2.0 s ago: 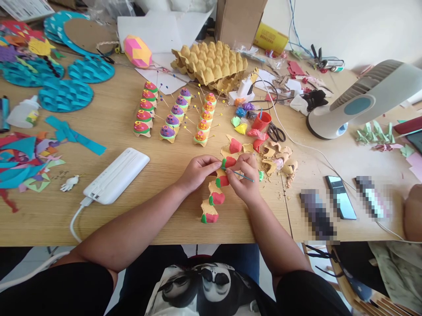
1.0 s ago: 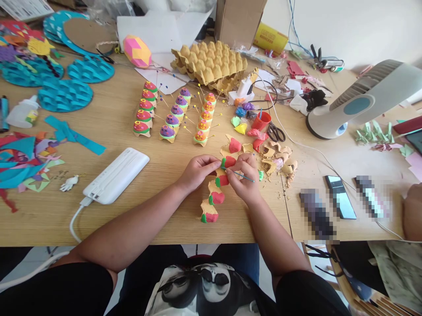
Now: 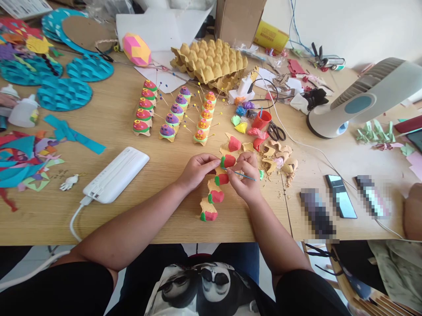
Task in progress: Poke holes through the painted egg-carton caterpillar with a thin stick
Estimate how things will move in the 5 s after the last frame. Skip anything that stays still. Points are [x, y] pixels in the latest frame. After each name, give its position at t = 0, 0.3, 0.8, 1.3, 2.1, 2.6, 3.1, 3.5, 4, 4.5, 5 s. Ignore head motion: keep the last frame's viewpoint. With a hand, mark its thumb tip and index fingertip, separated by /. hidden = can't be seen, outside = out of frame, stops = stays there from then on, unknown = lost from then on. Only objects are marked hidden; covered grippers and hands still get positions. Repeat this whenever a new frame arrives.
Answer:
red and green egg-carton caterpillar: [221, 179] [221, 179] [220, 178] [216, 173] [218, 174] [217, 174] stops
left hand: [221, 161]/[220, 165] [222, 161]/[220, 165] [220, 159]/[219, 163] [215, 154]/[216, 156] stops

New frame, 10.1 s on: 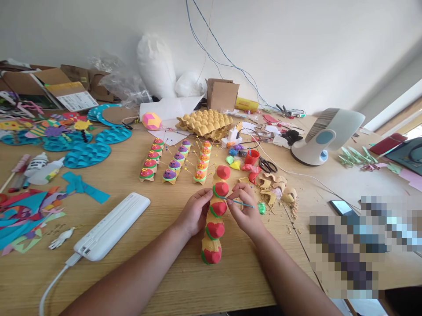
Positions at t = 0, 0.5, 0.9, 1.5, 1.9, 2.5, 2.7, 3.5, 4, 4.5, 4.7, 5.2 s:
right hand: [228, 199]/[229, 203] [229, 200]/[227, 202] [229, 197]/[228, 200] [227, 197]/[227, 198] [227, 197]/[226, 198] [226, 198]/[225, 198] [226, 199]/[225, 199] [228, 197]/[228, 198] [228, 197]/[227, 198] [227, 198]/[227, 199] [235, 194]/[234, 196] [235, 188]/[229, 188]

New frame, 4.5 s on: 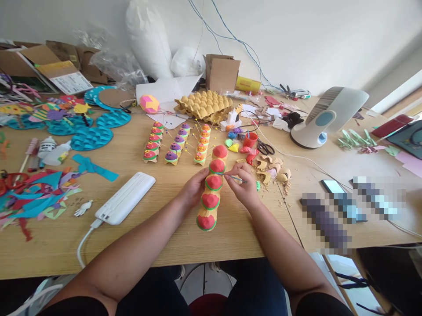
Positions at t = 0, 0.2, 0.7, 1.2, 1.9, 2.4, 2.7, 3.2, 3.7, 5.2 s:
red and green egg-carton caterpillar: [214, 183] [215, 184] [220, 184] [222, 185] [220, 190] stops
left hand: [212, 167]/[217, 171] [212, 168]/[216, 170] [215, 170]/[219, 171] [219, 173]/[221, 173] [214, 172]/[219, 177] stops
right hand: [226, 175]/[225, 176] [232, 172]/[232, 173] [233, 167]/[228, 167] [231, 169]/[228, 171] [231, 169]/[226, 172] [228, 171]/[225, 175] [229, 172]/[226, 174] [229, 174]/[227, 174] [228, 174]/[225, 175] [230, 172]/[229, 176]

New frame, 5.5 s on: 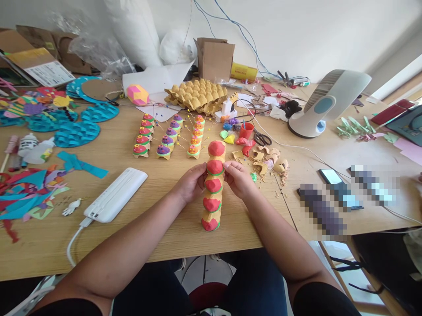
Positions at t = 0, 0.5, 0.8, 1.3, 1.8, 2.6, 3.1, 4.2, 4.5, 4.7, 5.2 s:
left hand: [207, 163]/[213, 163] [207, 163]/[214, 162] [207, 162]/[213, 163] [207, 162]/[214, 164] [207, 162]/[215, 165] [209, 164]/[213, 168] [211, 167]/[215, 166] [206, 164]/[212, 165] [206, 160]/[210, 165] [205, 159]/[208, 171] [197, 158]/[198, 171]
right hand: [224, 163]/[224, 168] [224, 163]/[223, 168] [224, 164]/[223, 168] [224, 164]/[223, 169] [224, 165]/[224, 168] [223, 164]/[220, 165] [223, 163]/[221, 164] [222, 165]/[221, 167] [222, 162]/[219, 168] [219, 162]/[220, 173] [231, 159]/[229, 161]

